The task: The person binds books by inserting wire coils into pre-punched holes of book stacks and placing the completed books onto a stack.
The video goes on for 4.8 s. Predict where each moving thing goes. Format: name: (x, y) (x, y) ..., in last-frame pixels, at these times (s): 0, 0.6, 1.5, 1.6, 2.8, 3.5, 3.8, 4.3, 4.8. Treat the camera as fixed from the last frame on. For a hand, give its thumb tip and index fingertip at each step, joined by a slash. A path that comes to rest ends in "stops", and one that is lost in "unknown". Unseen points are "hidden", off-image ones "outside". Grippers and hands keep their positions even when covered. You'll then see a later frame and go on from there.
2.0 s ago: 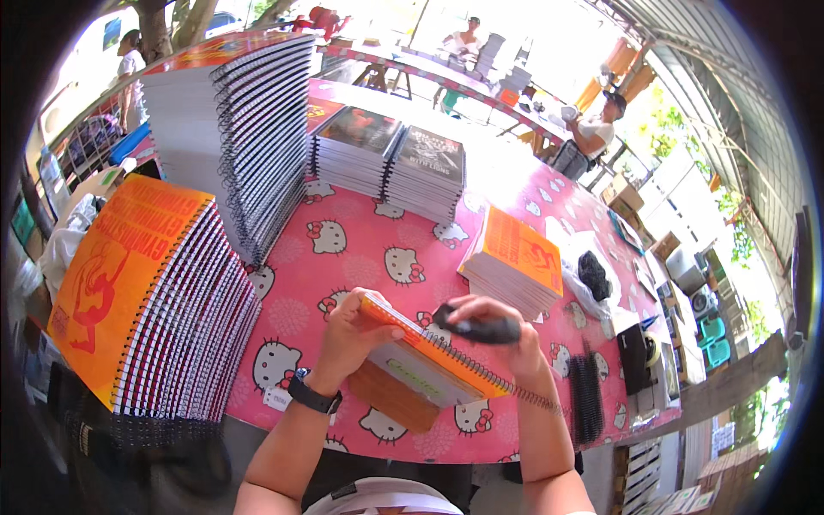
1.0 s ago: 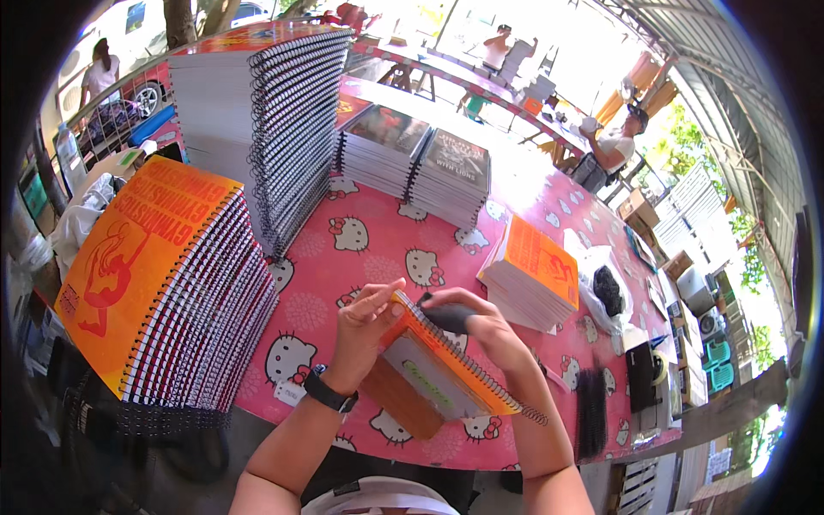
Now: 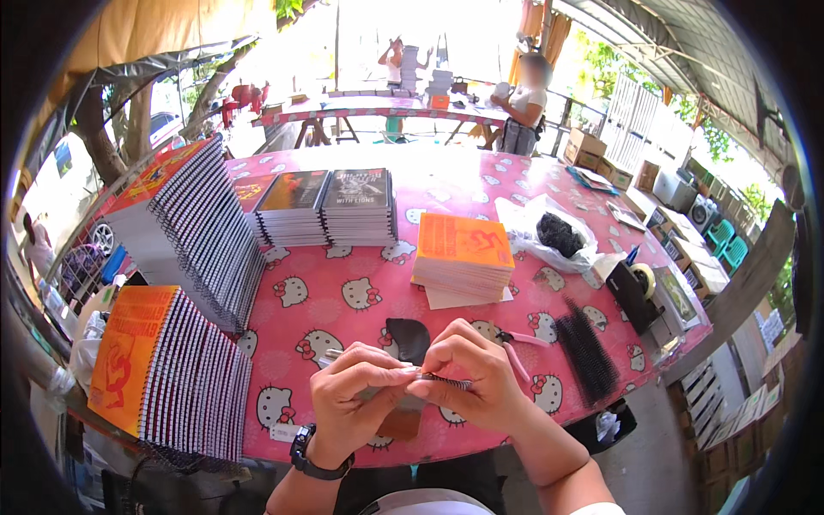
orange gymnastics book: (412, 384) (357, 420) (135, 353) (134, 354) (122, 348) stops
orange gymnastics book: (463, 241) (463, 241) (463, 241) (463, 241) (443, 262) (397, 349) (392, 362) (386, 375) (362, 374)
black spiral coil: (444, 380) (348, 410) (173, 364) (173, 366) (149, 357) stops
left hand: (409, 381)/(408, 372) (359, 420)/(336, 369) (90, 386)/(95, 369) (91, 387)/(96, 370) (327, 381)/(320, 339) (333, 359)/(328, 324) (328, 353)/(320, 327) (323, 354)/(314, 328) (282, 341)/(296, 334)
right hand: (413, 387)/(425, 366) (379, 405)/(384, 379) (169, 277)/(172, 270) (171, 275)/(173, 271) (451, 282)/(441, 269) (450, 386)/(457, 378) (443, 403)/(455, 394) (413, 426)/(440, 370) (557, 339)/(560, 339)

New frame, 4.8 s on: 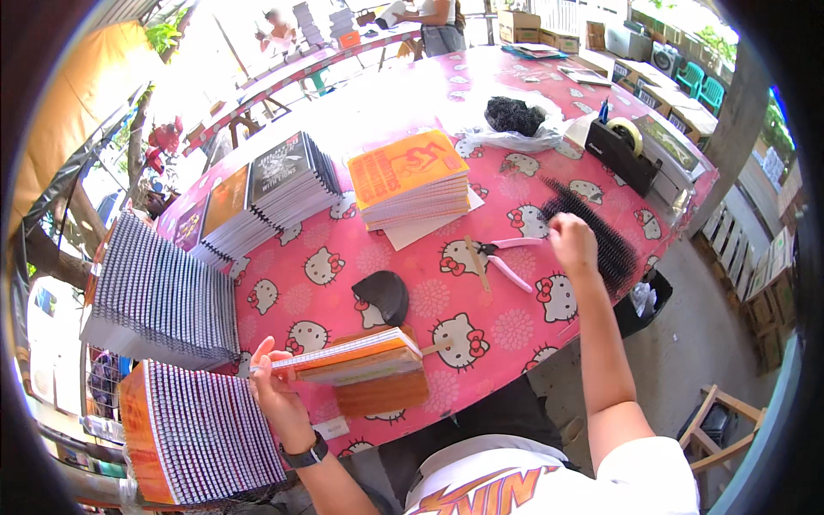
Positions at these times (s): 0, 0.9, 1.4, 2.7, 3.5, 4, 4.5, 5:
orange gymnastics book: (341, 357) (311, 362) (303, 367) (298, 361) (284, 378) (283, 432) (278, 430) (272, 413)
black rubber pad: (382, 295) (382, 295) (382, 295) (393, 304) (421, 312) (410, 290) (390, 308) (354, 334)
black spiral coil: hidden (405, 330) (401, 346) (459, 350) (459, 346) (398, 319) (392, 328) (386, 338)
left hand: (256, 359)/(269, 343) (409, 337)/(390, 320) (388, 353)/(382, 349) (407, 342)/(389, 338) (381, 360)/(355, 354) (379, 339)/(353, 337) (364, 346)/(343, 340) (352, 362)/(309, 332)
right hand: (549, 230)/(552, 229) (423, 334)/(404, 319) (413, 339)/(400, 337) (416, 327)/(384, 300) (440, 307)/(405, 314) (391, 302)/(394, 305) (383, 307)/(388, 307) (358, 325)/(357, 327)

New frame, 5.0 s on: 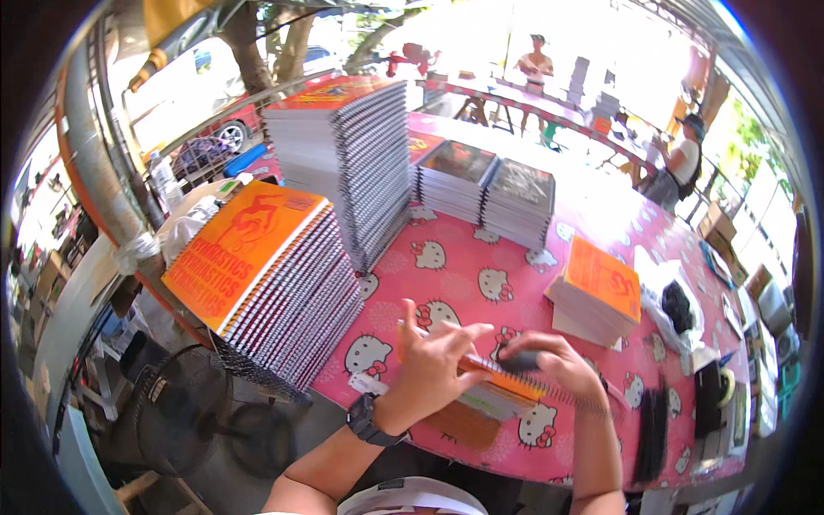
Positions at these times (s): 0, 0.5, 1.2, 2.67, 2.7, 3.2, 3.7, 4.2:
orange gymnastics book: (474, 373) (475, 370) (480, 366) (516, 398) (514, 398) (516, 406) (220, 221) (245, 249)
black rubber pad: (520, 362) (507, 361) (490, 337) (546, 361) stops
black spiral coil: (534, 384) (537, 394) (515, 380) (537, 386) (535, 388) (527, 391) (304, 270) (285, 273)
left hand: (484, 375)/(488, 328) (454, 357)/(427, 312) (439, 336)/(435, 309) (517, 387)/(523, 371) (519, 390)/(523, 375) (525, 402)/(529, 365) (133, 254)/(134, 232) (168, 253)/(193, 245)
right hand: (537, 361)/(513, 357) (515, 363)/(497, 355) (493, 342)/(492, 331) (525, 395)/(543, 376) (526, 396)/(543, 380) (523, 392)/(540, 379) (393, 114)/(383, 103) (324, 184)/(323, 189)

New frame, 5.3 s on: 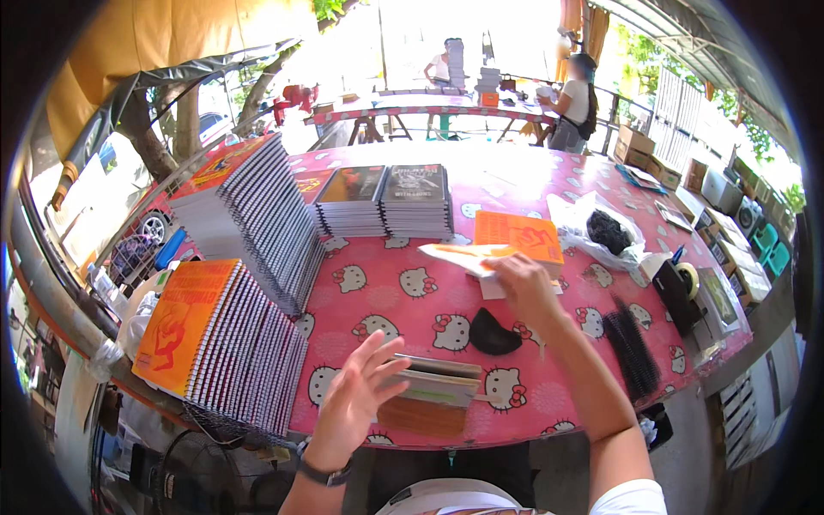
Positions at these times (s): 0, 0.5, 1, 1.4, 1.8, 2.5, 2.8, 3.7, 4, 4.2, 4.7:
orange gymnastics book: (470, 256) (430, 322) (424, 343) (416, 366) (423, 371) (424, 366) (422, 366) (419, 361) (409, 361) stops
black spiral coil: hidden hidden hidden hidden (626, 316) (505, 370) (508, 368) (524, 365) (506, 376) (507, 378) (537, 385)
left hand: (346, 368)/(380, 341) (362, 369)/(351, 323) (368, 348)/(361, 337) (333, 343)/(334, 324) (348, 338)/(356, 326) (358, 342)/(360, 332) (377, 352)/(348, 326) (498, 374)/(486, 354) (496, 375)/(484, 349) (494, 384)/(486, 362) (490, 373)/(485, 370)
right hand: (500, 280)/(486, 265) (493, 359)/(504, 310) (487, 384)/(489, 372) (612, 334)/(621, 323) (620, 327)/(622, 326) (483, 370)/(478, 372) (483, 366)/(479, 375) (509, 370)/(506, 353) (505, 388)/(494, 369) (505, 372)/(495, 342) (482, 360)/(482, 316)

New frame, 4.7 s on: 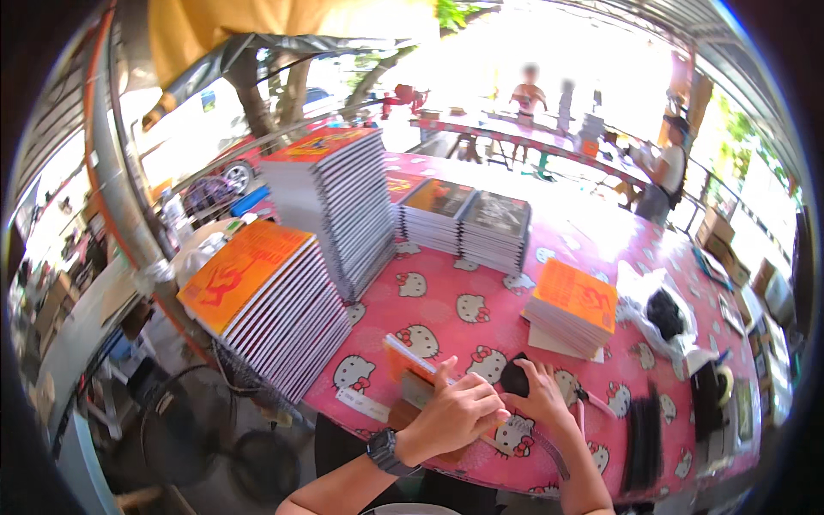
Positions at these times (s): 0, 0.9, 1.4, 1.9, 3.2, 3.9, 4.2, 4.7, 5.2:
orange gymnastics book: (431, 379) (430, 379) (429, 380) (431, 381) (436, 394) (438, 392) (438, 391) stops
black rubber pad: (515, 376) (529, 350) (509, 345) (517, 347) (498, 392) (479, 376) (470, 380) (448, 370) (435, 351)
black spiral coil: (541, 440) (522, 409) (516, 413) (516, 420) (494, 419) (509, 417) (493, 409) (474, 406) (458, 393)
left hand: (503, 414)/(500, 410) (507, 410)/(503, 404) (505, 406)/(498, 400) (502, 416)/(496, 407) (446, 402)/(440, 383) (441, 399)/(431, 351) (401, 370)/(380, 336) (396, 364)/(391, 340) (404, 365)/(397, 335)
right hand: (502, 401)/(517, 360) (514, 389)/(515, 361) (499, 362)/(511, 340) (509, 371)/(508, 352) (509, 399)/(493, 390) (484, 382)/(478, 377) (481, 375)/(462, 369) (462, 361)/(447, 358) (459, 351)/(440, 347)

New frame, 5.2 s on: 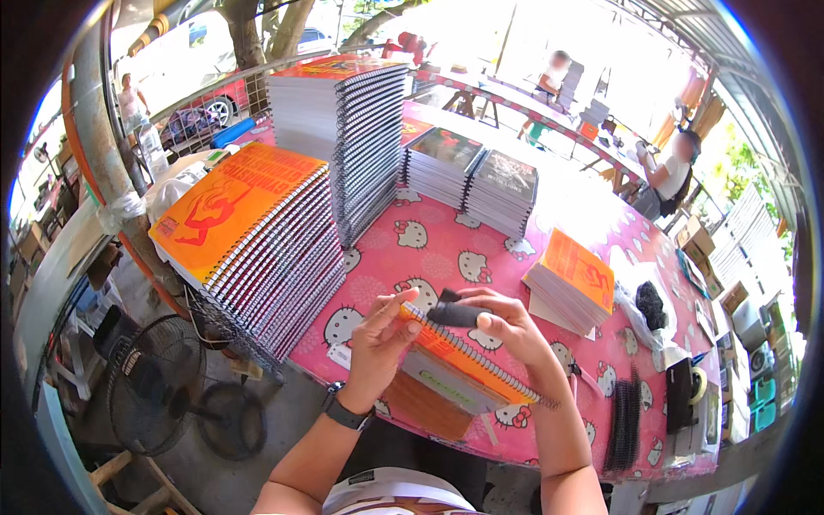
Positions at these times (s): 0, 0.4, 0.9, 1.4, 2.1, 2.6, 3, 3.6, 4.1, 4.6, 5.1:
orange gymnastics book: (463, 358) (478, 363) (479, 375) (466, 371) (227, 209) (248, 199) (253, 194) (253, 189) (254, 187) stops
black rubber pad: (457, 312) (495, 333) (498, 329) (498, 329) (498, 329) (498, 329) hidden hidden hidden hidden hidden
black spiral coil: (483, 362) (487, 359) (498, 368) (474, 336) (271, 231) (288, 223) (294, 217) (294, 211) stops
left hand: (420, 325)/(414, 289) (427, 327)/(430, 297) (475, 368)/(477, 354) (463, 363)/(460, 321) (160, 224)/(156, 215) (167, 207)/(179, 196) (177, 203)/(189, 194) stops
right hand: (493, 316)/(463, 308) (494, 345)/(500, 322) (479, 375)/(495, 356) (489, 356)/(499, 332) (305, 152)/(313, 149) (319, 155)/(319, 153) (333, 154)/(324, 149) (330, 150)/(322, 147) stops

